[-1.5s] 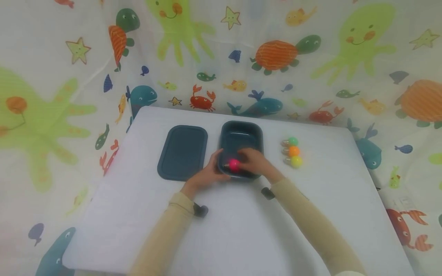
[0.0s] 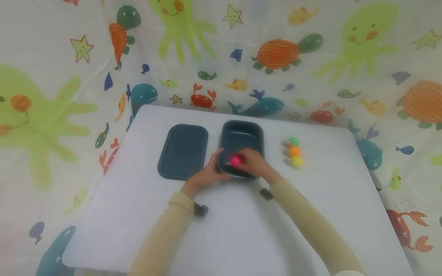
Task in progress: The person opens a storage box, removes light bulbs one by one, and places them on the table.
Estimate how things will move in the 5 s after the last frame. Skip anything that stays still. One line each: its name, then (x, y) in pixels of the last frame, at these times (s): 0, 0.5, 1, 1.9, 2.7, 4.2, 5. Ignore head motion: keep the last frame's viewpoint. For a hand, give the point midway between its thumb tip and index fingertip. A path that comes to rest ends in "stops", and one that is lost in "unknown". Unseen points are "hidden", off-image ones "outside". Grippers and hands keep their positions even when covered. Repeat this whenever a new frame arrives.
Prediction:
pink light bulb: (235, 162) (242, 158) (251, 156) (270, 155) (288, 164) (298, 171) (295, 166)
right hand: (232, 161) (237, 158) (246, 156) (264, 155) (283, 162) (295, 171) (294, 164)

